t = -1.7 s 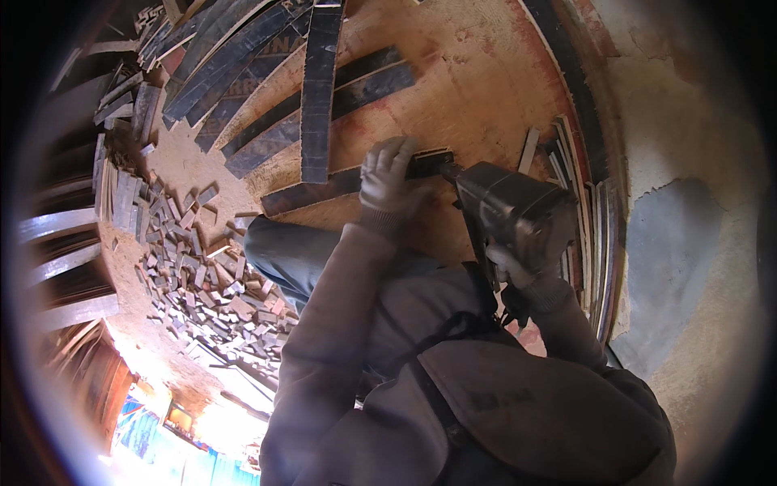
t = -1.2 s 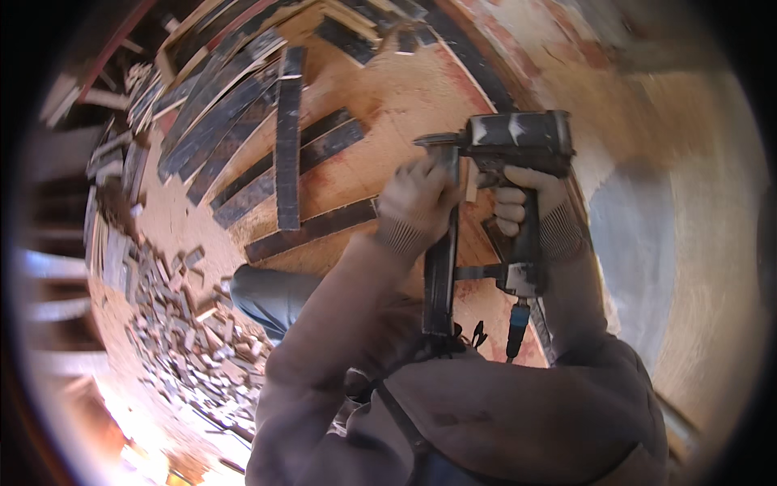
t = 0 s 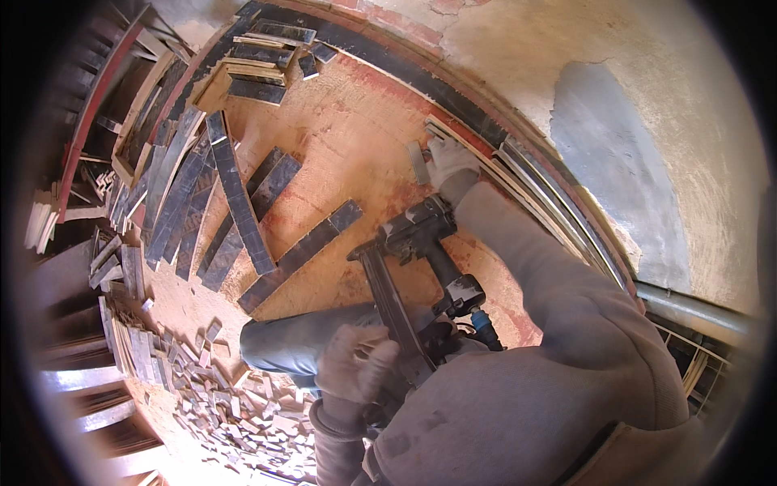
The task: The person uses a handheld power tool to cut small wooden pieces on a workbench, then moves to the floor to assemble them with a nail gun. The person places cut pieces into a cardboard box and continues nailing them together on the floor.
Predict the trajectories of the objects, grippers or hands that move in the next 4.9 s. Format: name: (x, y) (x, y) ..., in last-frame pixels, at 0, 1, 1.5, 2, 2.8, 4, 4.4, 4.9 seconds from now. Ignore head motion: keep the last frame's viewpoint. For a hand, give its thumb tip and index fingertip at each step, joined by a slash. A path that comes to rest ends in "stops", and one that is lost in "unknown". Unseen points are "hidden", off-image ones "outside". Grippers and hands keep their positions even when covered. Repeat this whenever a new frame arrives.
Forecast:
black pneumatic nail gun: (415, 261) (415, 261) (415, 261) (415, 261) (399, 278) (411, 275) stops
silver strip of nails: hidden hidden (406, 242) (407, 296) (378, 312) (366, 283) stops
silver strip of nails: hidden hidden (375, 246) (312, 312) (370, 334) (410, 325) (408, 320) (385, 320)
left hand: (390, 341)/(383, 336) (369, 303)/(363, 295) (387, 232)/(372, 213) (272, 281)/(282, 269) (331, 291)/(346, 274) (363, 312)/(377, 306) (387, 332)/(373, 305) (400, 347)/(369, 327)
right hand: (427, 165)/(431, 144) (464, 163)/(467, 147) (420, 239)/(417, 227) (420, 308)/(419, 289) (391, 326)/(388, 321) (415, 325)/(415, 309) (411, 329)/(425, 318) (421, 256)/(421, 271)

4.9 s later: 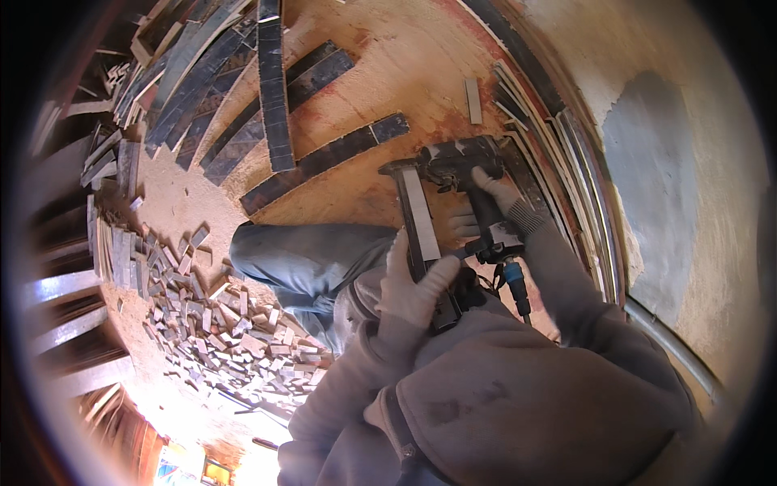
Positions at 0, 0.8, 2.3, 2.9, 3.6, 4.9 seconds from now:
black pneumatic nail gun: (459, 198) (528, 131) (461, 177) (447, 150) (490, 182) (468, 173)
silver strip of nails: (413, 191) (484, 102) hidden hidden hidden hidden
silver strip of nails: (425, 236) (468, 169) hidden hidden hidden hidden
long black plywood strip: (324, 159) (324, 159) (328, 156) (325, 166) (323, 176) (249, 52)
small black plywood block: (390, 128) (390, 128) (393, 123) (391, 130) (393, 135) (315, 18)
left hand: (450, 266)/(406, 238) (465, 231)/(430, 177) (396, 121)/(388, 101) (386, 136)/(375, 110) (351, 161)/(337, 137) outside
right hand: (478, 178)/(470, 196) (538, 130)/(532, 137) (455, 179)/(447, 172) (438, 165)/(436, 133) (462, 202)/(460, 190) (470, 187)/(472, 161)

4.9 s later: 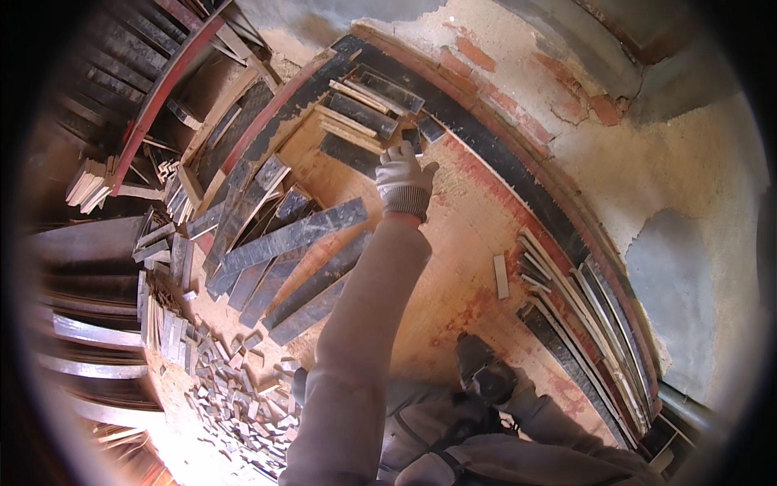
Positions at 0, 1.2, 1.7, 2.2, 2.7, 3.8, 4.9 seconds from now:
black pneumatic nail gun: (483, 371) (481, 367) (480, 374) (484, 374) (480, 346) (512, 316) (486, 360)
long black plywood strip: (325, 304) (352, 329) (363, 324) (365, 323) (364, 325) (364, 328) (257, 227)
small black plywood block: (412, 141) (410, 289) (409, 289) (408, 289) (406, 292) (413, 294) (284, 170)
small black plywood block: (431, 128) (431, 128) (431, 128) (431, 128) (431, 128) (431, 128) (446, 178)
left hand: (430, 166)/(407, 150) (415, 305)/(402, 286) (420, 300)/(407, 285) (420, 298)/(408, 283) (415, 298)/(406, 285) (364, 342)/(350, 325) (441, 200)/(436, 184)
right hand: (478, 397)/(485, 367) (483, 389)/(488, 363) (482, 383)/(488, 354) (483, 379)/(488, 351) (475, 353)/(478, 324) (474, 369)/(469, 366) (477, 395)/(491, 356)

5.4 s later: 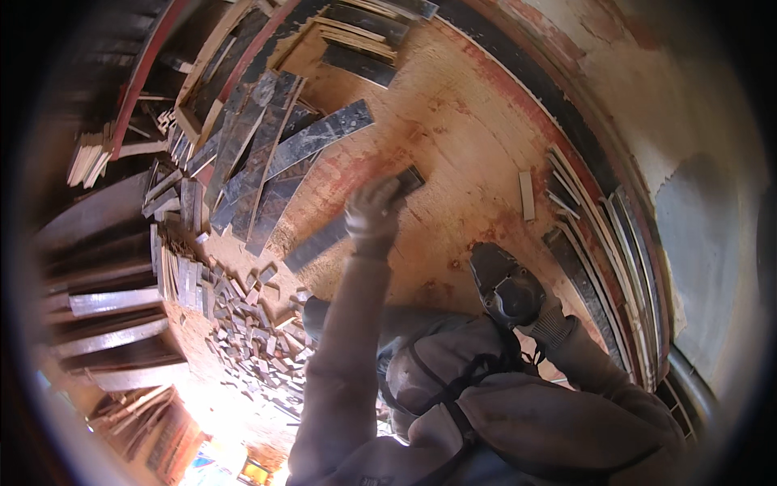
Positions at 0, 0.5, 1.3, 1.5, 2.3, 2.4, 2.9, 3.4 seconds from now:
black pneumatic nail gun: (505, 284) (495, 289) (500, 275) (501, 252) (479, 272) (487, 277) (527, 264) (527, 264)
long black plywood strip: (346, 225) (385, 242) (387, 244) (380, 251) (388, 239) (395, 240) (272, 229) (212, 160)
small black plywood block: (408, 182) (445, 199) (443, 201) (437, 205) (437, 205) (435, 211) (294, 165) (215, 124)
left hand: (401, 202)/(395, 182) (442, 216)/(434, 195) (438, 219)/(431, 198) (433, 223)/(426, 204) (387, 269)/(373, 244) (383, 271)/(369, 249) (272, 261)/(244, 247) (210, 168)/(205, 160)
right hand: (502, 310)/(508, 280) (503, 299)/(506, 264) (495, 280)/(499, 251) (482, 267)/(480, 242) (494, 294)/(499, 261) (499, 301)/(513, 270) (399, 330)/(413, 296) (235, 197)/(275, 196)

